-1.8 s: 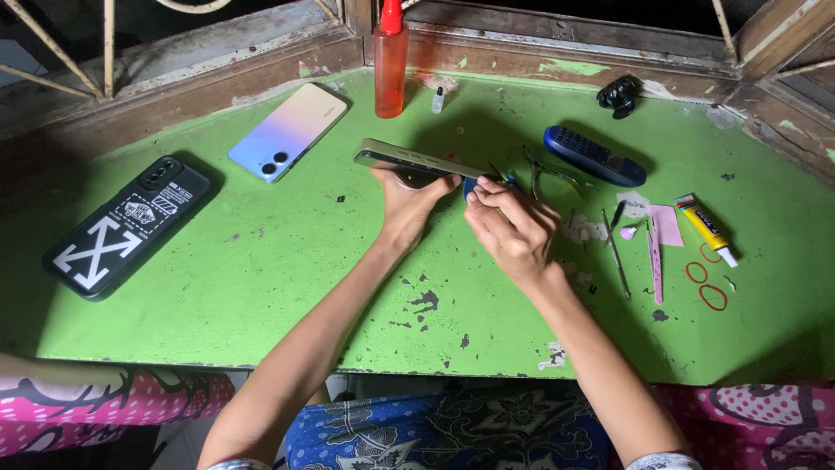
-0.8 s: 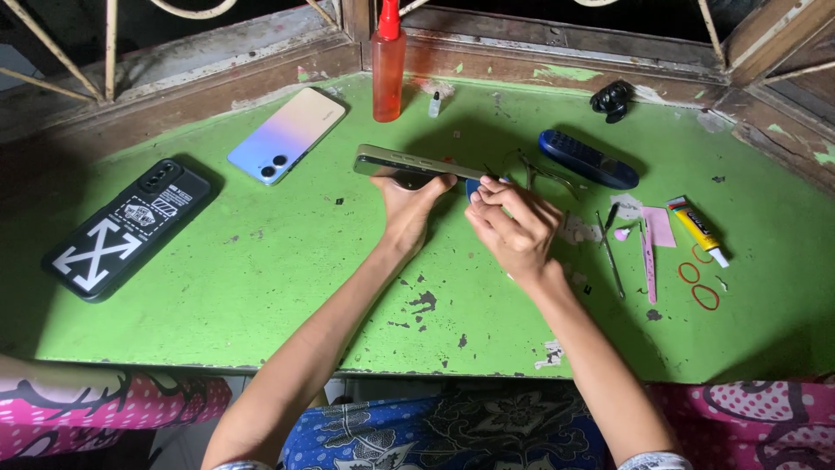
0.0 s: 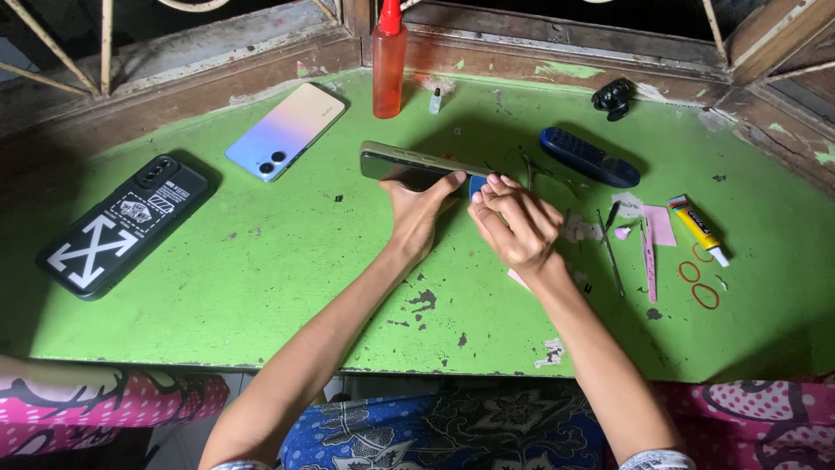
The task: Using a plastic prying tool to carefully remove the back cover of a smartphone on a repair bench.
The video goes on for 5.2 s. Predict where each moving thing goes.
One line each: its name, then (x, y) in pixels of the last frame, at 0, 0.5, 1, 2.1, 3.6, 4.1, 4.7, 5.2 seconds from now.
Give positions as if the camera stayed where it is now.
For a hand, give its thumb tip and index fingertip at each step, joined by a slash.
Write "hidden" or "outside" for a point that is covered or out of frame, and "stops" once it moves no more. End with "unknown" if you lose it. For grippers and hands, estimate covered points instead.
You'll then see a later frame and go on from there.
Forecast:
smartphone with olive-gold back cover: (425, 167) (424, 169) (416, 167) (403, 157) (391, 159) (418, 158) (427, 164) (427, 165)
blue plastic prying pick: (476, 185) (470, 191) (470, 195) (451, 199) (462, 192) stops
left hand: (461, 179)/(416, 170) (463, 175)/(421, 166) (459, 181)/(415, 167) (435, 180)/(402, 156) (429, 173)/(382, 165) (445, 173)/(406, 156) (476, 192)/(418, 148) (481, 188)/(424, 154)
right hand: (478, 189)/(477, 202) (473, 194)/(474, 205) (472, 195)/(474, 203) (452, 201)/(454, 207) (467, 200)/(467, 201) (469, 196)/(465, 195) (460, 190)/(469, 192) (470, 195)/(473, 212)

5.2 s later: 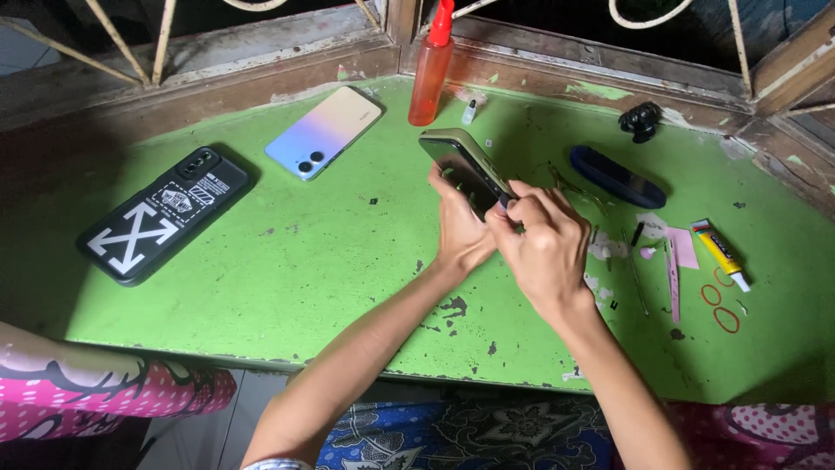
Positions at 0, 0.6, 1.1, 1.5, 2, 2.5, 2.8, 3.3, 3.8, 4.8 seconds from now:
smartphone with olive-gold back cover: (466, 174) (472, 165) (483, 179) (478, 182) (479, 184) (478, 183) (480, 183) (484, 185) (487, 185) (491, 188)
blue plastic prying pick: (505, 202) (507, 197) (518, 210) (510, 209) (506, 198) (505, 185) (507, 180) (517, 184) (518, 191) hidden
left hand: (519, 200)/(462, 162) (519, 204)/(466, 155) (530, 223)/(481, 166) (533, 225)/(480, 174) (527, 219)/(476, 180) (531, 221)/(478, 179) (532, 225)/(480, 180) (538, 236)/(487, 180) (539, 229)/(484, 181) (545, 239)/(487, 182)
right hand: (511, 206)/(514, 222) (514, 198)/(515, 216) (523, 211)/(525, 225) (515, 207)/(518, 222) (510, 193)/(512, 212) (502, 180)/(509, 201) (501, 175)/(513, 198) (512, 178)/(524, 201) (514, 175)/(512, 157) (526, 186)/(520, 156)

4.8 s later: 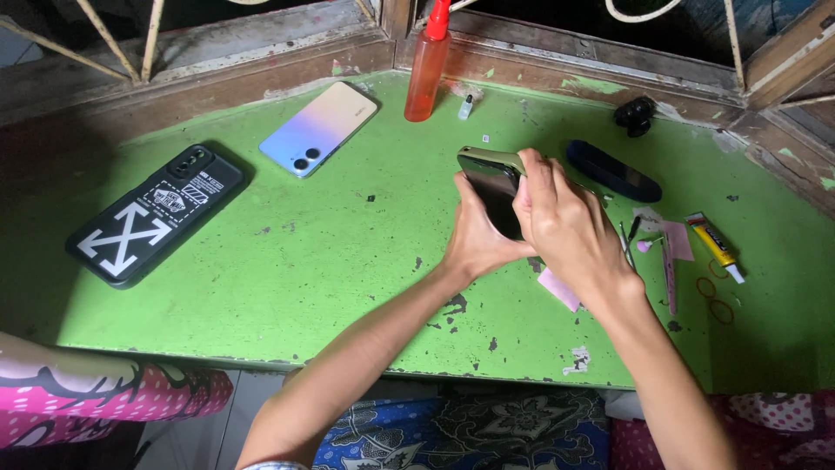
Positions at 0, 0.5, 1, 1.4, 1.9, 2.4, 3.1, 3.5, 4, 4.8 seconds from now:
smartphone with olive-gold back cover: (494, 188) (495, 188) (487, 190) (478, 185) (469, 180) (470, 183) (471, 187) (467, 185) stops
blue plastic prying pick: hidden hidden hidden hidden (555, 220) (528, 222) (528, 221) (525, 218) (520, 215) (514, 219)
left hand: (551, 239)/(490, 182) (550, 242)/(489, 187) (544, 232)/(479, 185) (534, 213)/(478, 181) (484, 191)/(442, 178) (502, 201)/(454, 181) (499, 213)/(449, 183) (496, 213)/(440, 176) stops
right hand: (533, 185)/(526, 156) (529, 184)/(526, 162) (524, 203)/(518, 169) (517, 206)/(511, 169) (552, 230)/(567, 223) (529, 225)/(528, 236) (529, 228)/(522, 239) (529, 221)/(526, 213) (530, 231)/(524, 213) (529, 220)/(519, 219)

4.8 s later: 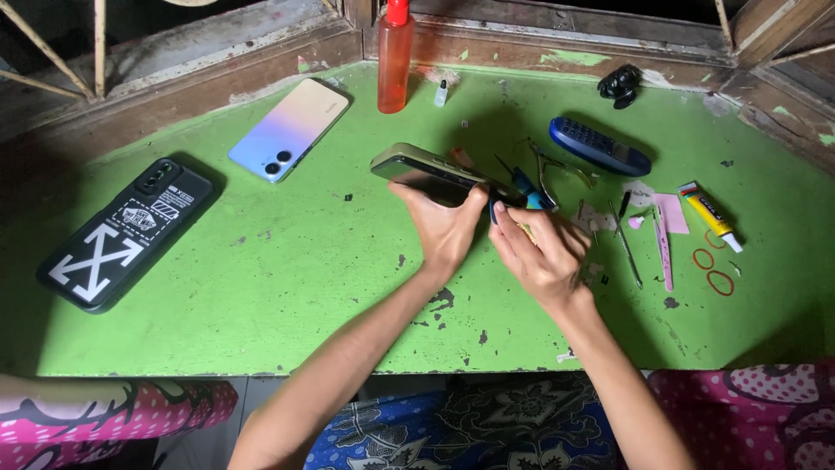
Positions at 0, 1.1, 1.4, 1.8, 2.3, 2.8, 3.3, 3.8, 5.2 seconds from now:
blue plastic prying pick: (493, 210) (516, 207) (520, 212) (509, 208) (511, 214) (515, 214) (517, 213) (520, 214) (502, 207)
left hand: (476, 200)/(418, 176) (487, 198)/(421, 176) (491, 197)/(430, 176) (503, 203)/(460, 186) (495, 201)/(461, 185) (495, 202)/(447, 174) (506, 205)/(448, 175) (505, 203)/(458, 179) (479, 194)/(438, 187)
right hand: (508, 210)/(498, 209) (521, 213)/(518, 219) (523, 217)/(523, 226) (514, 207)/(513, 216) (513, 214)/(518, 224) (509, 221)/(520, 227) (512, 224)/(520, 227) (519, 217)/(529, 228) (510, 220)/(506, 217)

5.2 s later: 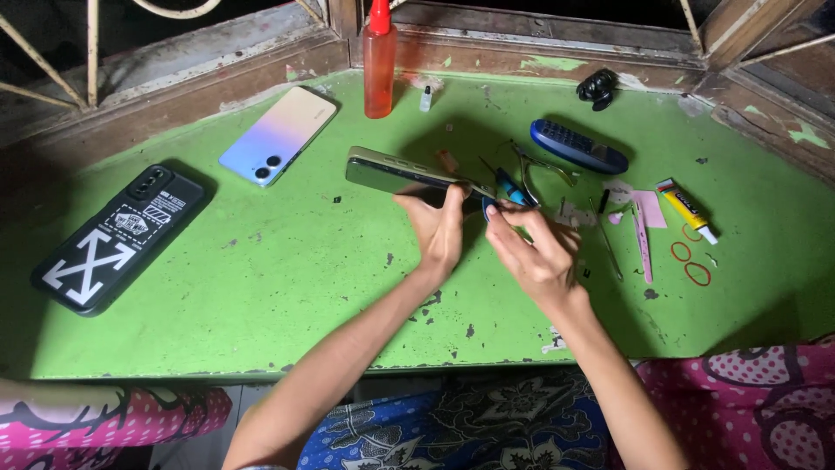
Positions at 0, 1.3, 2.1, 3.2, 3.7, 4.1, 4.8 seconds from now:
smartphone with olive-gold back cover: (417, 180) (437, 181) (432, 179) (444, 169) (464, 191) (453, 183) (419, 179)
blue plastic prying pick: (487, 206) (524, 216) (504, 212) hidden hidden (524, 224) (518, 226)
left hand: (465, 194)/(426, 189) (479, 199)/(445, 183) (493, 211)/(452, 184) (501, 204)/(460, 183) (508, 211)/(471, 178) (498, 202)/(475, 171) (461, 169)/(462, 166)
right hand: (495, 218)/(491, 215) (531, 212)/(532, 179) (505, 216)/(506, 213) (500, 220)/(499, 213) (533, 238)/(520, 217) (544, 216)/(536, 193) (527, 236)/(517, 225)

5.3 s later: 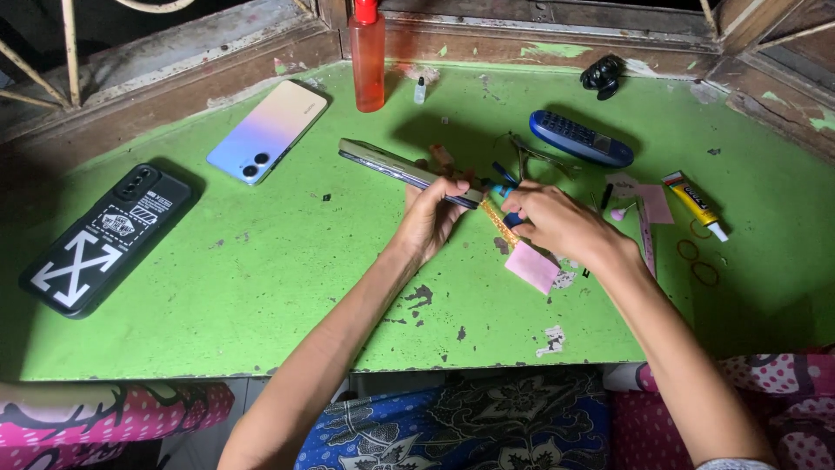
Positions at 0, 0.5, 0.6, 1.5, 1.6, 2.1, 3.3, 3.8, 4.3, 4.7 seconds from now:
smartphone with olive-gold back cover: (408, 172) (414, 172) (414, 171) (416, 174) (426, 174) (420, 175) (417, 172) (425, 175) (426, 170) (428, 165)
blue plastic prying pick: (514, 219) (508, 212) (523, 175) (501, 194) (505, 196) (497, 196) (508, 202) (498, 215) (496, 207) (490, 201)
left hand: (467, 183)/(457, 170) (466, 174)/(461, 164) (471, 172)/(465, 163) (473, 176)/(464, 168) (484, 186)/(472, 175) (471, 179)/(467, 165) (479, 210)/(463, 166) (485, 219)/(477, 171) (479, 205)/(477, 165) (474, 194)/(466, 163)
right hand: (522, 234)/(511, 212) (513, 226)/(504, 205) (514, 186)/(525, 165) (500, 203)/(503, 210) (501, 203)/(505, 210) (493, 204)/(493, 210) (490, 207)/(493, 209) (497, 215)/(496, 221) (498, 210)/(501, 226) (493, 210)/(493, 215)

